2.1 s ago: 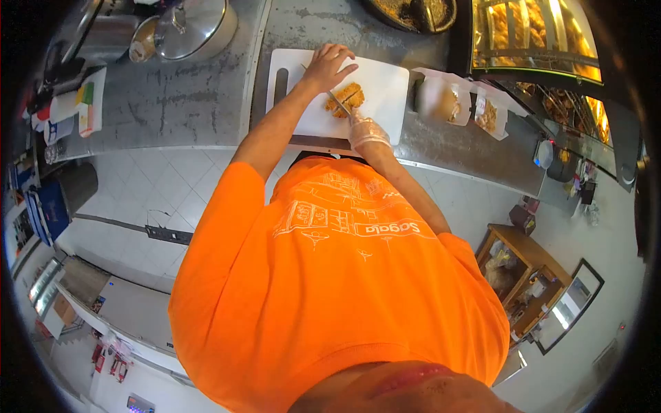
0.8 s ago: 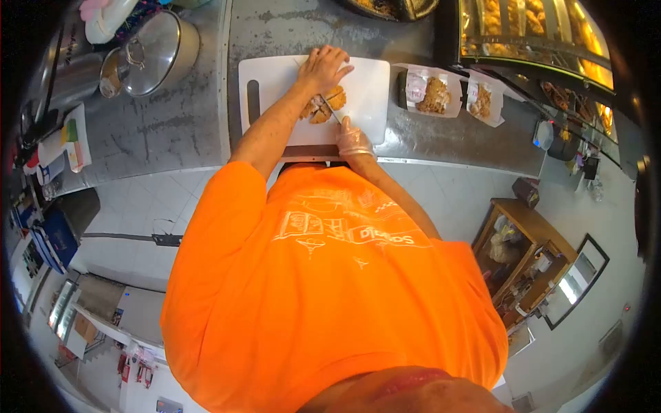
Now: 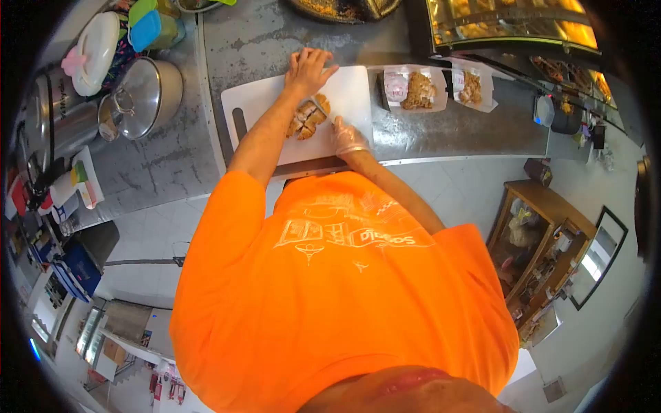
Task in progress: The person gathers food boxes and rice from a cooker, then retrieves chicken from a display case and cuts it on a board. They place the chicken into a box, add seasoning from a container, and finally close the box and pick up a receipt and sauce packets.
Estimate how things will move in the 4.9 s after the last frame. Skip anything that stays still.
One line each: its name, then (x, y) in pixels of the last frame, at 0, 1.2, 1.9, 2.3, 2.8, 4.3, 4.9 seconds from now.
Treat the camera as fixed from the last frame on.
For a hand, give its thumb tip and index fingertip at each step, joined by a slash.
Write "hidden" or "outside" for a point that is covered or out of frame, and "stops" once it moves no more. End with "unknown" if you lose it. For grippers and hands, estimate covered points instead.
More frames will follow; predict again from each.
white-handled kitchen knife: (320, 108) (344, 76) (338, 96) stops
left hand: (336, 69)/(330, 59) (220, 232)/(219, 234) (130, 234)/(124, 237) (83, 236)/(77, 239) (62, 215)/(58, 214) (162, 261)/(165, 257) (260, 277)/(255, 268)
right hand: (338, 128)/(341, 126) (357, 109)/(353, 94) (114, 189)/(107, 170) (74, 226)/(71, 224) (89, 205)/(93, 199) (206, 316)/(210, 314) (284, 314)/(286, 313)

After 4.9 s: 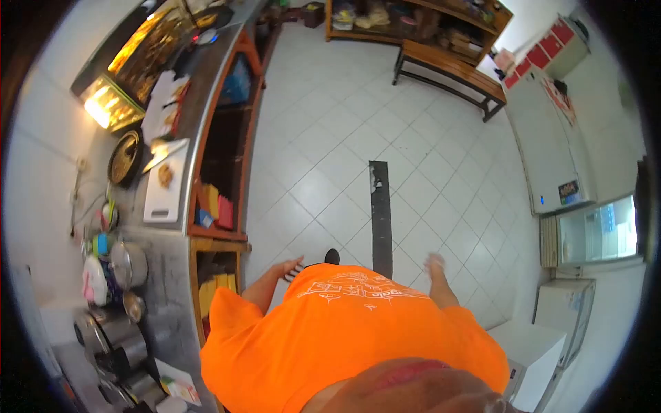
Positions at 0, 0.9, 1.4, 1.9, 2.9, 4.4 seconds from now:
left hand: (304, 255)/(306, 264) (325, 135)/(326, 133) (345, 61)/(343, 65) (382, 16)/(378, 20) (414, 28)/(414, 31) (416, 26)/(415, 29)
right hand: (425, 258)/(428, 256) (429, 86)/(429, 90) (431, 108)/(430, 109) (437, 61)/(437, 63) (399, 31)/(396, 32) (395, 38)/(393, 39)

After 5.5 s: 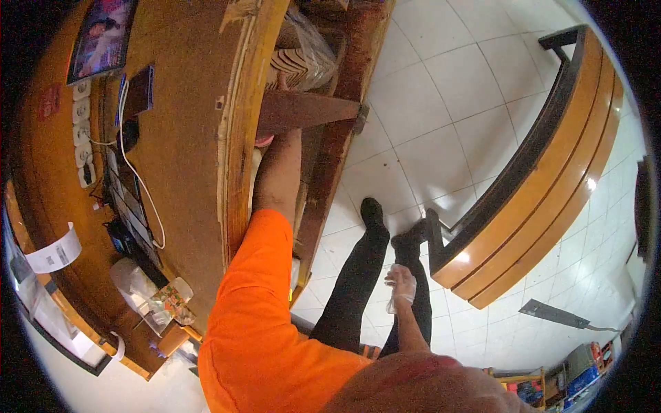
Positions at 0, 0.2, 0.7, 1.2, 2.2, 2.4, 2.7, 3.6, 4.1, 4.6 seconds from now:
stack of brown paper food boxes: (289, 68) (293, 71) (307, 137) (327, 231) (408, 236) (407, 235) (405, 234) (408, 236) (408, 226) (409, 219)
stack of brown paper food boxes: hidden hidden hidden hidden (249, 62) (253, 61) (249, 62) (277, 59) (274, 69) (258, 152)
left hand: (268, 100)/(276, 98) (265, 103)/(274, 101) (245, 164)/(258, 156) (356, 268)/(336, 237) (285, 72)/(282, 81) (297, 70)/(292, 74) (302, 76)/(291, 73) (293, 81)/(290, 69) (242, 99)/(250, 89) (236, 161)/(246, 146)
right hand: (397, 269)/(394, 268) (397, 266)/(394, 265) (393, 246)/(390, 246) (342, 267)/(359, 217) (422, 251)/(419, 236) (420, 249)/(417, 235) (416, 248)/(419, 233) (413, 250)/(421, 233) (423, 243)/(423, 222) (423, 234)/(422, 214)

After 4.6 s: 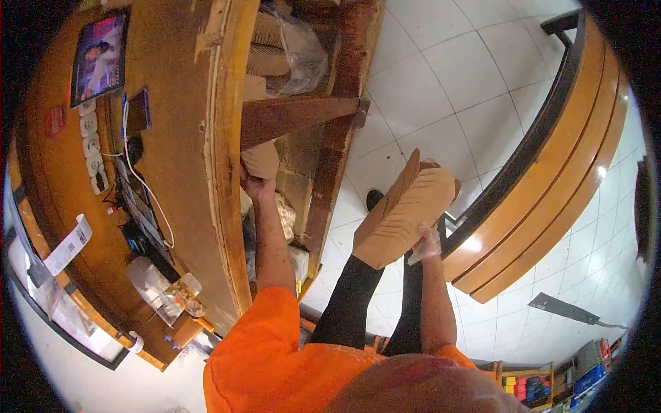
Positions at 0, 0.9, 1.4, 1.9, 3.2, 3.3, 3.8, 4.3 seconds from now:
stack of brown paper food boxes: (406, 213) (487, 337) outside outside outside outside outside outside
stack of brown paper food boxes: (258, 153) (375, 277) outside outside outside outside outside outside
left hand: (238, 163)/(246, 148) (313, 300)/(327, 283) unknown
right hand: (419, 228)/(420, 207) (487, 361)/(515, 318) outside outside outside outside outside outside

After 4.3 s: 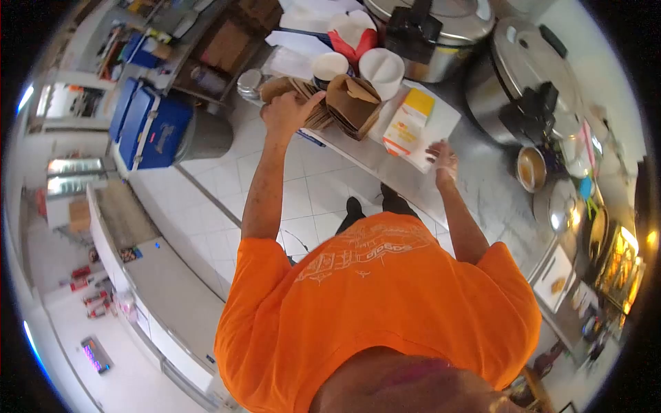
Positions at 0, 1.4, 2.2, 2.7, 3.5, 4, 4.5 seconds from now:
fried chicken fillet: (558, 285) (558, 285) (558, 285) (558, 285) (560, 287) (577, 286) (559, 293)
single brown paper food box: hidden (358, 118) (537, 289) (573, 298) (566, 299) (562, 291) (561, 298)
left hand: (322, 98)/(298, 106) (378, 122)/(332, 97) (510, 284)/(530, 253) (556, 288)/(576, 271) (553, 296)/(549, 287) (549, 281)/(550, 282) (550, 289)/(554, 280)
right hand: (442, 141)/(438, 140) (407, 126)/(403, 113) (538, 282)/(537, 277) (570, 300)/(567, 300) (554, 287)/(559, 280) (572, 283)/(571, 280) (569, 286)/(569, 281)

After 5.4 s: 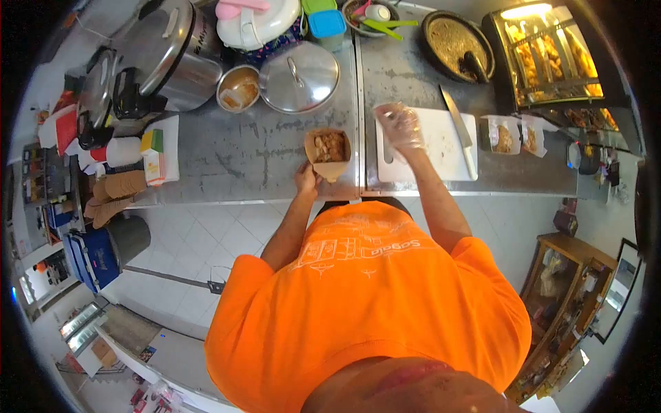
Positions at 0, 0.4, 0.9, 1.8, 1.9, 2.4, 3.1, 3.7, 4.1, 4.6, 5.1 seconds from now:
yellow-green seasoning container: (321, 7) (316, 6) outside (352, 99) (341, 111) (304, 126) (291, 138) (296, 147) (277, 160) (278, 161) (284, 161)
green square lid: (320, 3) outside outside (401, 114) stops
green measuring spoon: (383, 29) (383, 29) (383, 29) (383, 29) (383, 29) outside (314, 141) (336, 134) (371, 145) (357, 131) (349, 149)
left hand: (311, 159)/(314, 157) (283, 181)/(277, 179) (296, 168)/(274, 163) (368, 115)/(342, 83) (359, 124)/(333, 92) (320, 138)/(279, 121) (288, 156)/(256, 131) (299, 170)/(266, 146) (287, 181)/(250, 164) (289, 184)/(252, 168) (293, 181)/(257, 163)
right hand: (377, 112)/(377, 110) (317, 4)/outside outside (393, 94)/(408, 78) (396, 56)/(412, 55) outside (325, 147)/(327, 131) (368, 119)/(371, 117) (389, 138)/(395, 135) (366, 127)/(375, 121) (353, 154)/(354, 146)

